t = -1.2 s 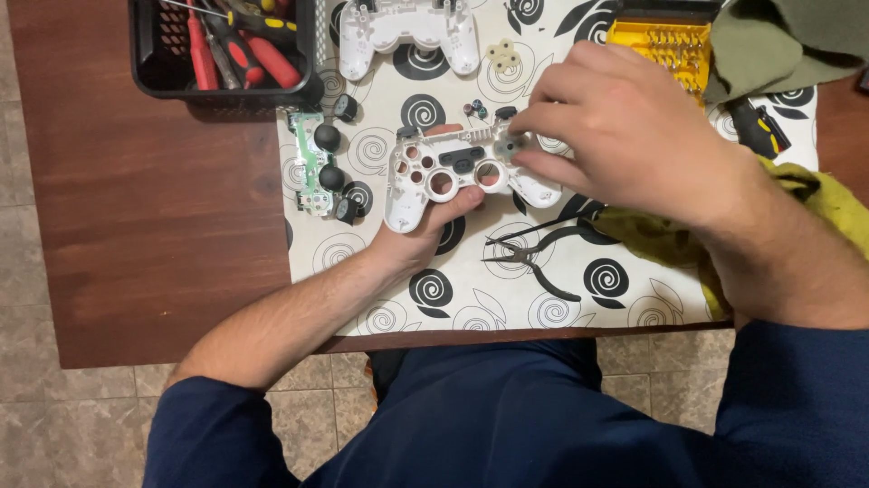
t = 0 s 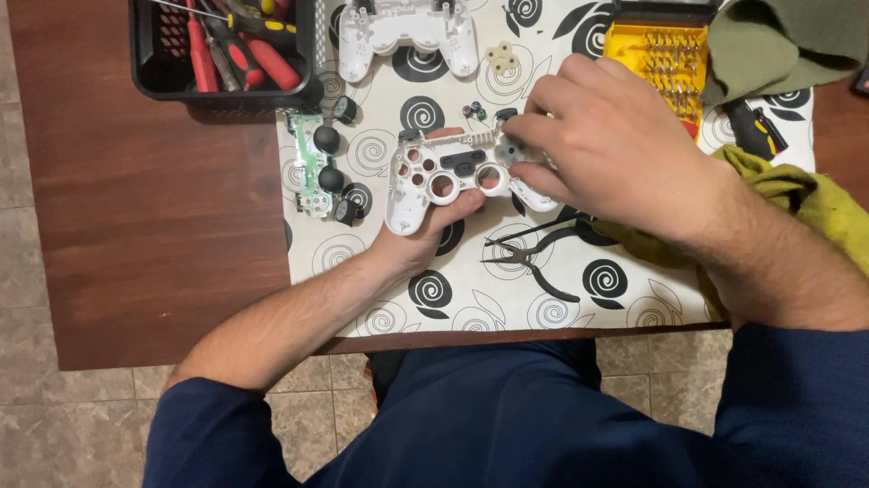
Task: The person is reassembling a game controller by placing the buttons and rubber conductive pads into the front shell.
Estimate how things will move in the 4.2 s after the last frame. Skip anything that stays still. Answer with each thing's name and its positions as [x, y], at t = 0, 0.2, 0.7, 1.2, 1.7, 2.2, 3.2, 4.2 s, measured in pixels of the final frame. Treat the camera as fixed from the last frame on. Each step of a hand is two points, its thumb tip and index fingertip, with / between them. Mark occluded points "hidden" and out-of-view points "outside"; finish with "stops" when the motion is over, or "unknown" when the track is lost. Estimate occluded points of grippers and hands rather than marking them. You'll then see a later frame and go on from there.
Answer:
right hand: [513, 173]/[520, 130] [511, 172]/[516, 128] [515, 148]/[531, 135] [512, 163]/[511, 134] [504, 159]/[525, 130] [543, 162]/[544, 148] [520, 145]/[534, 126] [507, 161]/[504, 152]

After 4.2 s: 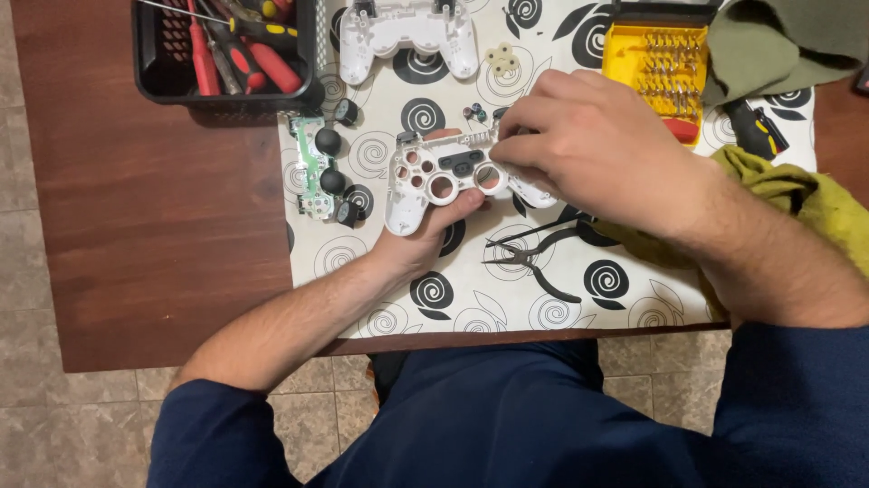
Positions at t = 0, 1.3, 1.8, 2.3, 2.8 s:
white controller front shell: [463, 167] [466, 169] [476, 178] [482, 181] [486, 182]
translucent rubber conductive pad: hidden [513, 148] [524, 160] [527, 165] [533, 164]
left hand: [477, 195]/[455, 136] [480, 201]/[458, 139] [490, 208]/[472, 148] [495, 214]/[481, 151] [499, 219]/[482, 153]
right hand: [508, 163]/[504, 154] [543, 102]/[515, 103] [531, 116]/[510, 111] [527, 142]/[514, 128] [545, 182]/[495, 116]

